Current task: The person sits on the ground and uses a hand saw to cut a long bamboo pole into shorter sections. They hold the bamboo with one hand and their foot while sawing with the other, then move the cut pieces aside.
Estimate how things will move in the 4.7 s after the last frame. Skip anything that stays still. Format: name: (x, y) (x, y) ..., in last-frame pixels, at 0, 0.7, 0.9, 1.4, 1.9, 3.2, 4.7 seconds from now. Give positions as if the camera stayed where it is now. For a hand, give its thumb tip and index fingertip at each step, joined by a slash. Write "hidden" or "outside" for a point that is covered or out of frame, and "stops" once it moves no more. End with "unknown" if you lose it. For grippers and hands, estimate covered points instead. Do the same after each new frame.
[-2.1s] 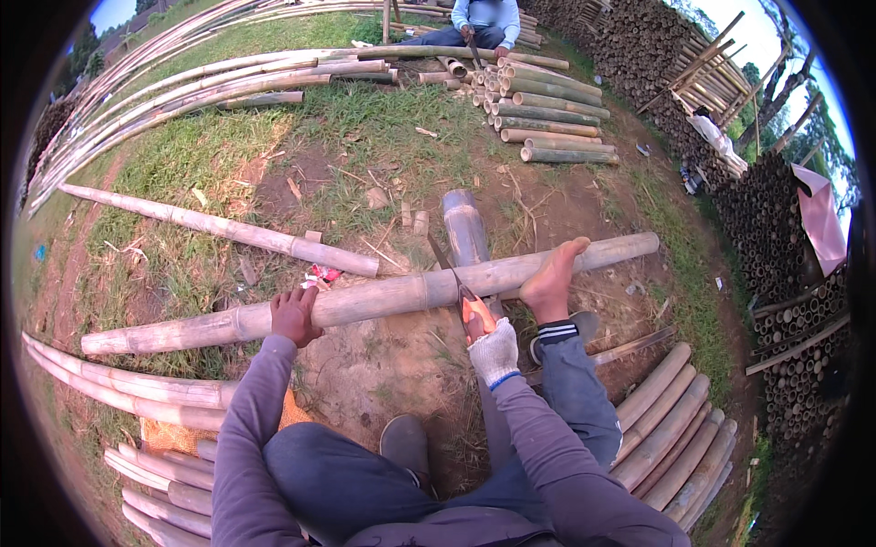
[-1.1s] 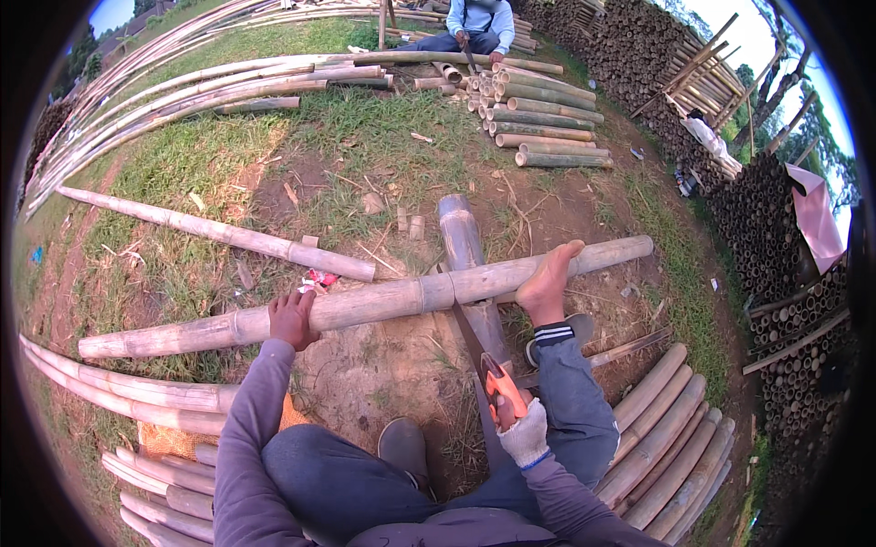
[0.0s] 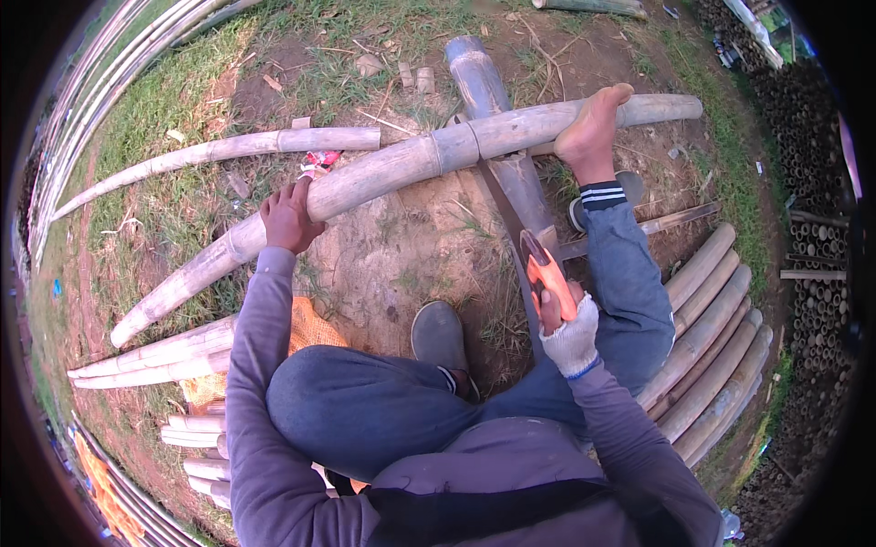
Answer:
hand saw with orange handle: (524, 239) (477, 135) (507, 226) (495, 198) (474, 197) (474, 240) (474, 240)
long thick bamboo pole: (285, 219) (286, 208) (280, 218) (281, 212) (285, 235) (310, 245) (282, 255)
short bamboo section: (589, 115) (589, 115) (589, 115) (589, 115) (589, 115) (608, 144) (706, 357)
left hand: (312, 235)/(297, 186) (313, 226)/(298, 175) (305, 235)/(289, 184) (299, 231)/(290, 182) (307, 249)/(300, 206) (285, 257)/(253, 236) (303, 266)/(285, 256)
right hand: (526, 274)/(530, 264) (507, 185)/(516, 193) (531, 271)/(535, 264) (521, 249)/(530, 246) (485, 240)/(500, 244) (623, 137)/(597, 131) (670, 358)/(693, 346)

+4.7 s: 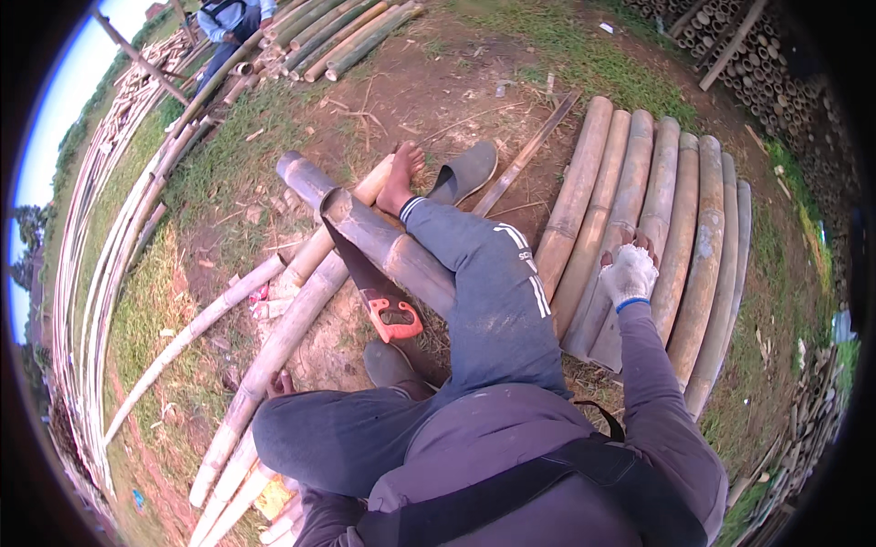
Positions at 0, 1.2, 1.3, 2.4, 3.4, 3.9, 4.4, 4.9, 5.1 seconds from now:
hand saw with orange handle: (370, 282) (442, 162) (507, 140) (522, 190) stops
long thick bamboo pole: (267, 362) (285, 373) (284, 359) (328, 256) (327, 244) (330, 245) (325, 217) stops
short bamboo section: (652, 230) (651, 203) stops
left hand: (282, 362)/(272, 363) (290, 364)/(270, 338) (283, 353)/(262, 328) (272, 345)/(246, 313) (261, 319)/(240, 287) (287, 310)/(259, 277) (265, 355)/(261, 325) (274, 433)/(265, 382) (282, 439)/(263, 390)
right hand: (610, 259)/(625, 231) (450, 232)/(461, 234) (502, 193)/(517, 199) (454, 224)/(454, 211) (363, 181)/(372, 195) (428, 240)/(434, 223) (479, 257)/(492, 226) (496, 255)/(509, 222) (489, 237)/(503, 205)

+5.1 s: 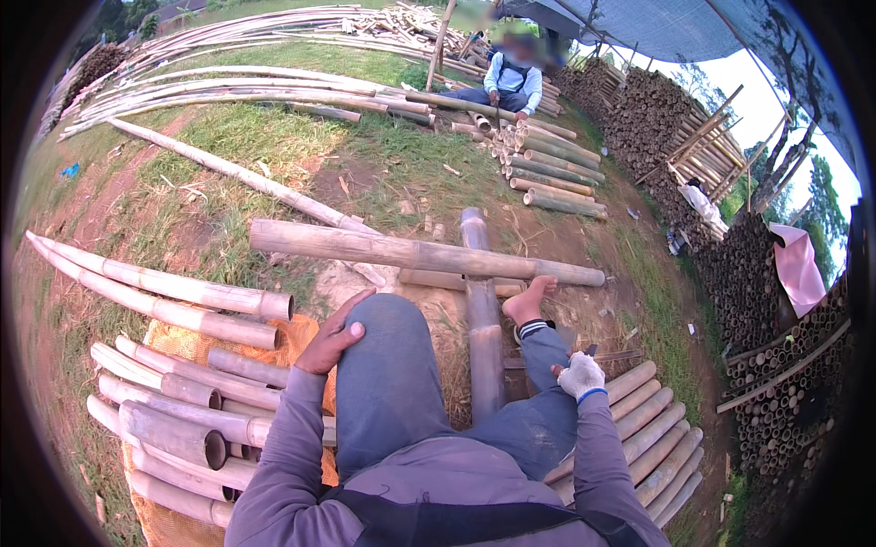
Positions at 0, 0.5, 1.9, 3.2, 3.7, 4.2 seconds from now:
thin flat bamboo strip: (602, 357) (602, 357) (602, 357) (577, 345) (592, 341) (584, 269)
left hand: (363, 329)/(371, 292) (365, 336)/(366, 300) (348, 324)/(363, 335) (400, 281)/(376, 256) (405, 299)/(394, 267) (476, 297)/(473, 275)
right hand: (552, 369)/(571, 360) (507, 383)/(526, 373) (494, 363)/(504, 365) (522, 355)/(529, 371) (558, 345)/(548, 343) (533, 281)/(529, 282)

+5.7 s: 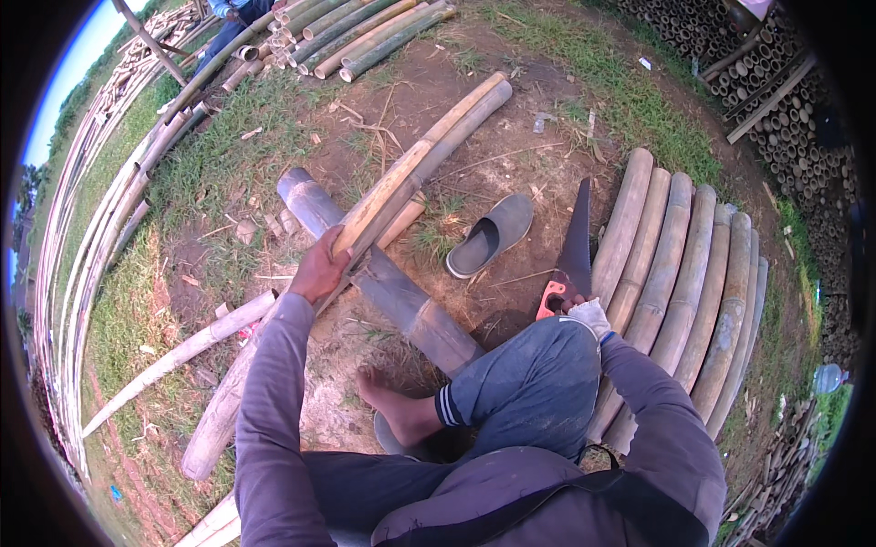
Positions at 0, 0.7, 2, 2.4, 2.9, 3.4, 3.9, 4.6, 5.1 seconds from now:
hand saw with orange handle: (572, 260) (589, 247) (378, 338) (372, 342) (377, 343) (356, 323) (338, 317) (395, 283) (401, 290)
long thick bamboo pole: (326, 267) (336, 267) (312, 287) stops
thin flat bamboo strip: (408, 161) (401, 162) (400, 162) (398, 164) (396, 162) (400, 150) (506, 196) (536, 237) (536, 237)
left hand: (350, 248)/(341, 224) (342, 243)/(333, 227) (324, 250)/(327, 225) (327, 249)/(327, 227) (326, 249)/(326, 229) (341, 238)/(329, 219) (482, 236)/(470, 210) (291, 354)/(278, 332) (263, 458)/(260, 438)
right hand: (561, 319)/(565, 310) (583, 302)/(591, 301) (445, 392)/(446, 381) (434, 400)/(436, 383) (436, 394)/(443, 382) (411, 370)/(418, 359) (421, 385)/(420, 372) (437, 325)/(453, 318) (434, 337)/(445, 313)

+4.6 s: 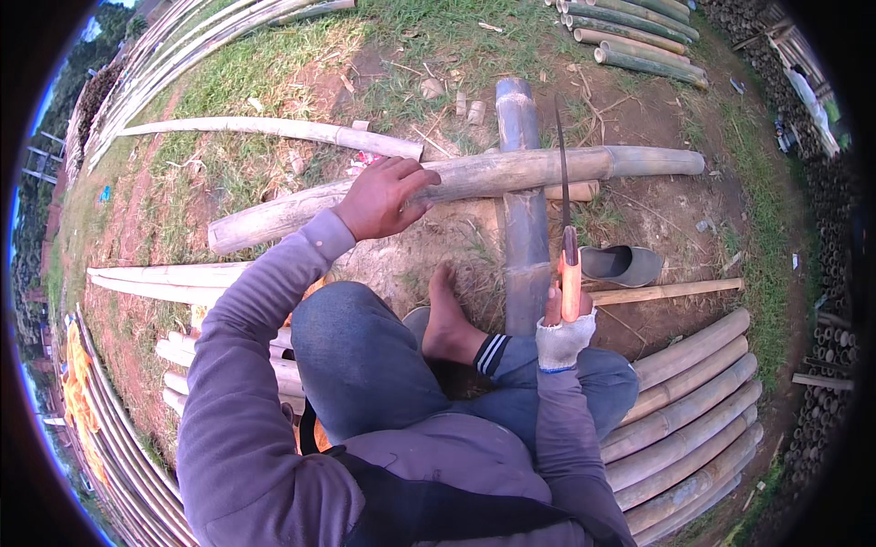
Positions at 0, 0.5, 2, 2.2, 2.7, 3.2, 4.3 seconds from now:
hand saw with orange handle: (568, 230) (548, 236) (545, 232) stops
left hand: (424, 204)/(435, 179) (309, 261)/(319, 244) unknown
right hand: (552, 288)/(564, 294) (523, 296)/(545, 287) (505, 310)/(528, 309) (502, 308)/(528, 306) (502, 309)/(529, 306) (507, 311)/(530, 306) (509, 306)/(533, 302)

